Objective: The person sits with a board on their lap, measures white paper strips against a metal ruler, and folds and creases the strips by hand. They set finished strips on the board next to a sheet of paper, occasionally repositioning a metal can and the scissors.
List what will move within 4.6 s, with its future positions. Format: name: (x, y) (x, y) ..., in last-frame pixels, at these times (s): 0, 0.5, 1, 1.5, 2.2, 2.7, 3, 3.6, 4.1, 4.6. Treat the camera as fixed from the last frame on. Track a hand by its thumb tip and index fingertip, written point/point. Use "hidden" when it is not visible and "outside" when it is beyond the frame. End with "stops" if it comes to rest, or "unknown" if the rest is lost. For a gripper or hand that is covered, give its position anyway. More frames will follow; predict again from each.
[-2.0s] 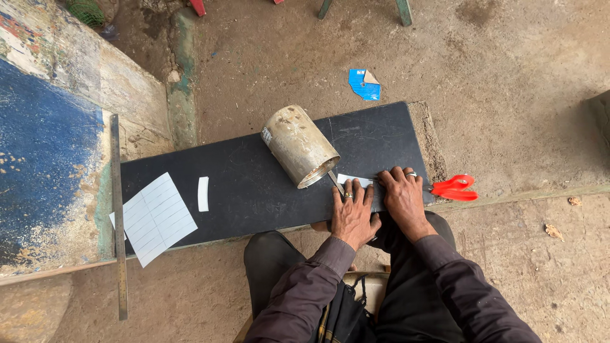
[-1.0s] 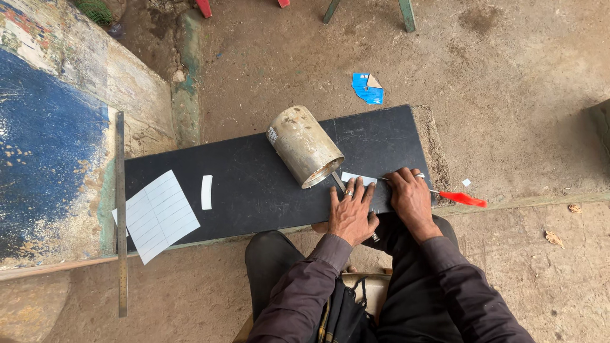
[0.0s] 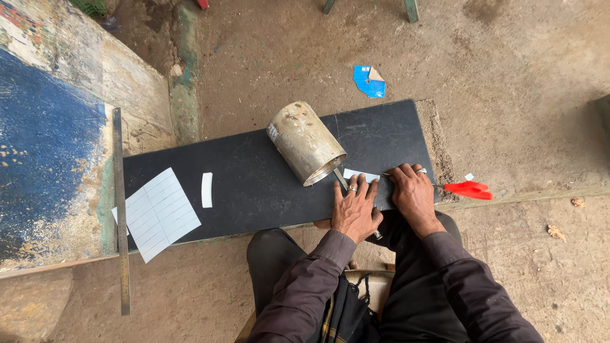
red-handled scissors: (442, 186) (441, 188) (442, 185) (441, 193) (440, 188) (440, 188) (440, 188) (452, 211) (470, 267) (455, 278)
white paper strip: (361, 175) (361, 175) (361, 176) (362, 176) (365, 175) (365, 177) (365, 177) (371, 177) (392, 205) (378, 251)
left hand: (376, 210)/(375, 178) (373, 212)/(369, 176) (373, 211)/(369, 176) (373, 211)/(369, 175) (370, 197)/(377, 175) (370, 196)/(378, 175) (369, 196)/(378, 175) (375, 179)/(374, 170) (373, 200)/(374, 199) (357, 256)/(362, 253)
right hand: (394, 178)/(389, 172) (393, 179)/(388, 175) (393, 182)/(390, 179) (393, 182)/(392, 178) (393, 181)/(392, 178) (393, 184)/(391, 181) (393, 183)/(391, 182) (410, 190)/(408, 184) (406, 235)/(418, 214) (399, 260)/(407, 231)

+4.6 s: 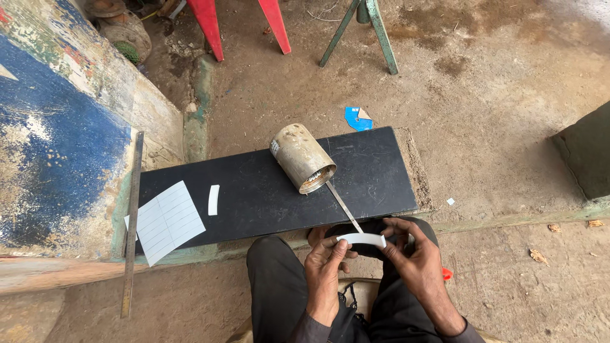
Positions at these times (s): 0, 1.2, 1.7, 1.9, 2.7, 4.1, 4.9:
red-handled scissors: (427, 261) (427, 265) (427, 267) (428, 267) (423, 266) (444, 239) (426, 200)
white paper strip: (361, 239) (360, 257) (364, 256) (364, 256) (361, 269) hidden (356, 191)
left hand: (344, 241)/(348, 241) (358, 267)/(346, 250) (358, 272)/(358, 260) (354, 271)/(354, 260) (366, 253)/(365, 243) (366, 192)/(366, 187) (378, 220)/(370, 194)
right hand: (380, 247)/(386, 223) (381, 250)/(383, 243) (380, 250)/(382, 244) (381, 250)/(381, 244) (373, 258)/(375, 245) (409, 211)/(412, 208) (386, 195)/(385, 192)

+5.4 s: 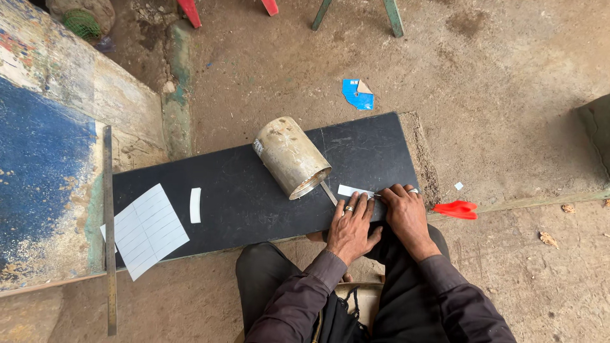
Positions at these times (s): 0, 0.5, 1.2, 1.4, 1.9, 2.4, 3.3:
red-handled scissors: (431, 205) (429, 206) (430, 208) (429, 208) (428, 205) (428, 205) (416, 307)
white paper strip: (356, 191) (355, 192) (355, 192) (355, 191) (356, 192) (355, 192) (367, 197)
left hand: (381, 228)/(371, 197) (382, 228)/(371, 197) (379, 224)/(371, 194) (373, 223)/(366, 195) (372, 225)/(366, 194) (372, 225)/(366, 194) (381, 201)/(375, 200)
right hand: (386, 199)/(382, 194) (389, 199)/(382, 192) (385, 195)/(382, 191) (387, 197)/(382, 192) (391, 203)/(381, 195) (388, 203)/(380, 196) (369, 298)/(366, 273)

